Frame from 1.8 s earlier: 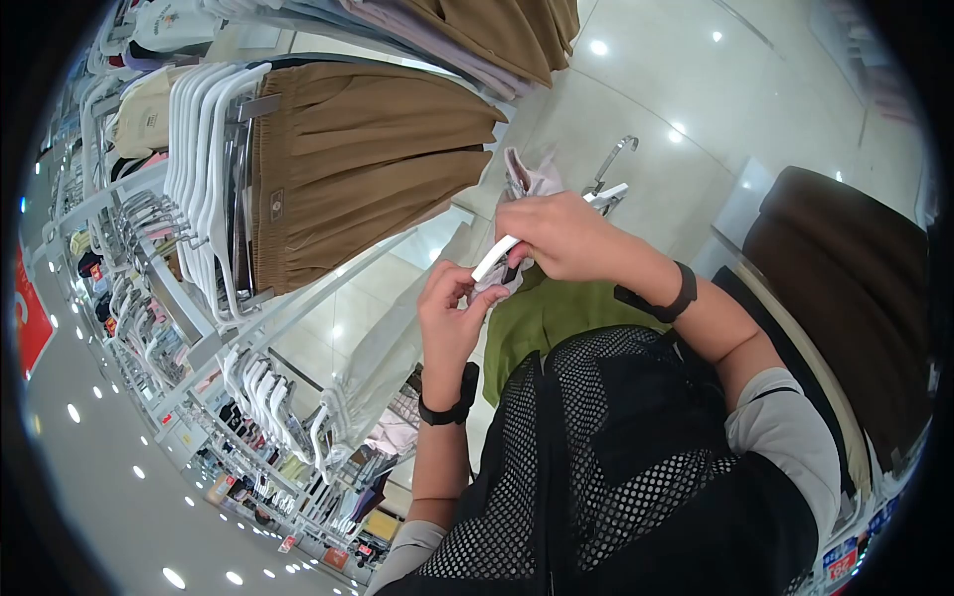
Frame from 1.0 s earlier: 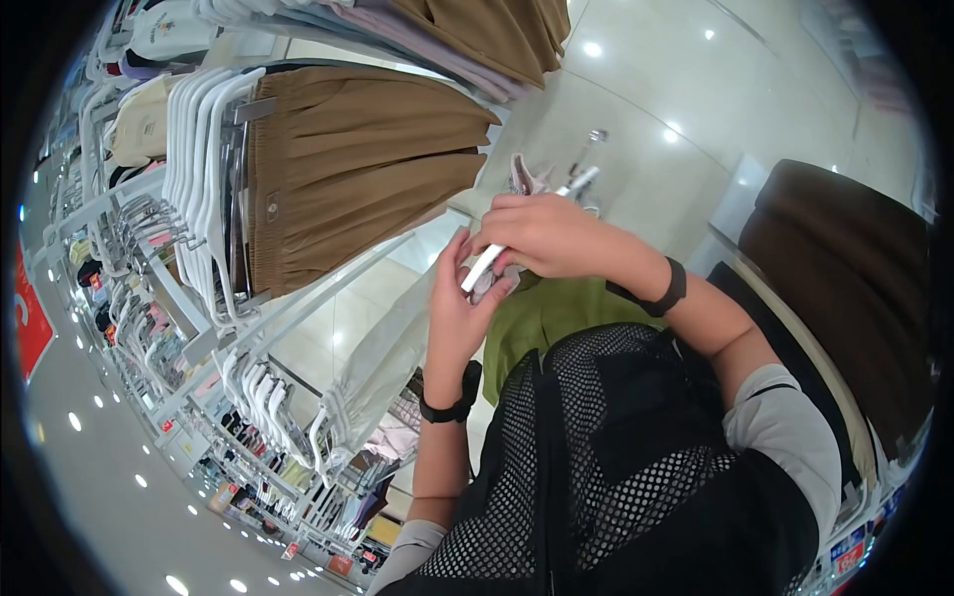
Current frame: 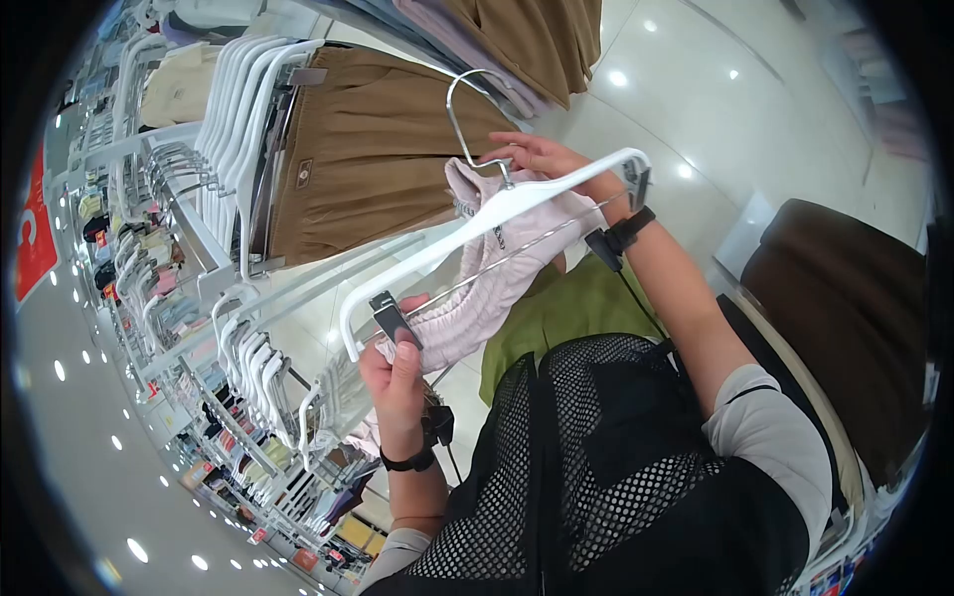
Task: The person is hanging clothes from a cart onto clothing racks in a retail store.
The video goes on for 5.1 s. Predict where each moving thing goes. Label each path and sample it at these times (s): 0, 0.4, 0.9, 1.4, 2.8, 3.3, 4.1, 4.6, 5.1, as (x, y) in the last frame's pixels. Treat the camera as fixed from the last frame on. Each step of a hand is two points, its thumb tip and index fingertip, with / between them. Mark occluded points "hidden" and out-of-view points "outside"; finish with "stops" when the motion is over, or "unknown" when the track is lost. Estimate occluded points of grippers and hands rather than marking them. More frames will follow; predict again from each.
white clip hanger: (499, 210) (473, 234) (531, 223) (517, 247) (470, 274) (530, 262) (491, 214) (561, 241) (565, 269)
pale pink pants: (492, 268) (507, 270) (537, 252) (546, 258) (481, 331) (551, 283) (564, 289) (596, 272) (594, 305)
left hand: (396, 336)/(405, 297) (401, 306)/(411, 282) (455, 281)/(459, 273) (464, 295)/(473, 289) (469, 305)/(455, 267) (527, 274)/(513, 268) (483, 282)/(470, 249) (500, 307)/(507, 277) (517, 295)/(518, 275)
right hand: (516, 157)/(493, 140) (569, 210)/(564, 194) (614, 212)/(607, 197) (612, 203)/(610, 205) (506, 326)/(488, 334) (568, 359)/(554, 364) (603, 263)/(603, 253) (662, 200)/(658, 171) (645, 292)/(650, 265)

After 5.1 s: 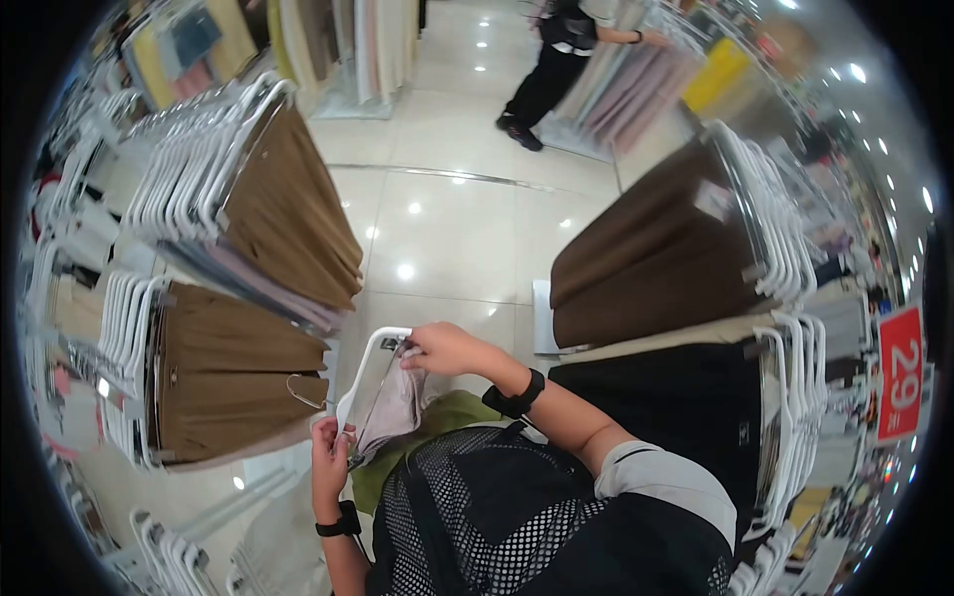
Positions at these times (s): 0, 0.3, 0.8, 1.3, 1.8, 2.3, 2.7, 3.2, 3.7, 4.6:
white clip hanger: (355, 392) (356, 401) (358, 456) (349, 508) (334, 554) (335, 562) (333, 558) (320, 528) (301, 504) (242, 495)
pale pink pants: (391, 405) (396, 414) (393, 476) (367, 534) (348, 568) (349, 573) (351, 568) (334, 536) (303, 503) (262, 492)
left hand: (343, 434)/(336, 419) (336, 432)/(333, 419) (343, 481)/(345, 474) (350, 569)/(324, 538) outside/(311, 591) outside (328, 594)/(317, 592) (315, 562)/(301, 558) (274, 564)/(251, 561) (265, 580)/(251, 579)
right hand: (405, 369)/(401, 353) (412, 404)/(413, 386) (404, 485)/(408, 469) (358, 549)/(357, 538) (338, 588)/(327, 579) outside/(320, 593) (323, 594)/(314, 590) (299, 559)/(289, 555) (262, 500)/(255, 493) (182, 469)/(191, 453)

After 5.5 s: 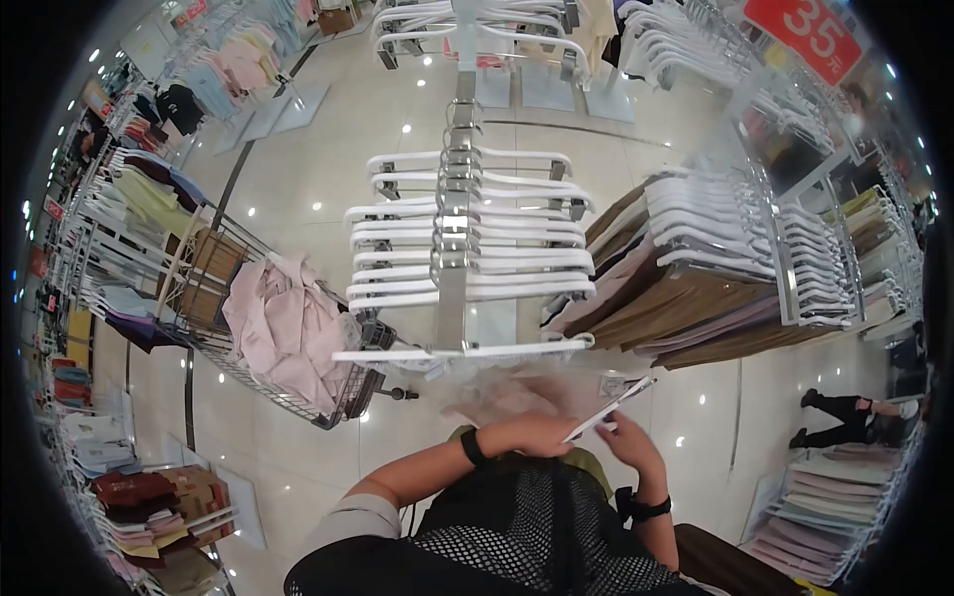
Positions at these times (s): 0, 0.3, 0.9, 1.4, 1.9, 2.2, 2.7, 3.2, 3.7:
white clip hanger: (599, 416) (578, 432) (464, 379) (458, 337) (460, 343) (460, 343) (460, 343) (460, 343) (477, 340)
pale pink pants: (525, 399) (558, 409) (470, 405) (434, 353) (434, 346) (434, 346) (434, 346) (434, 346) (453, 362)
left hand: (567, 440)/(571, 431) (530, 449)/(538, 436) (360, 395)/(364, 382) (358, 331)/(368, 317) (309, 301)/(323, 274) (327, 282)/(350, 255) (350, 262)/(342, 227) (331, 288)/(341, 253) (355, 333)/(361, 330)
right hand: (606, 420)/(614, 407) (648, 407)/(653, 392) (577, 373)/(570, 361) (570, 335)/(562, 324) (625, 327)/(617, 307) (617, 287)/(608, 256) (576, 277)/(589, 268) (554, 281)/(549, 271) (569, 340)/(574, 319)

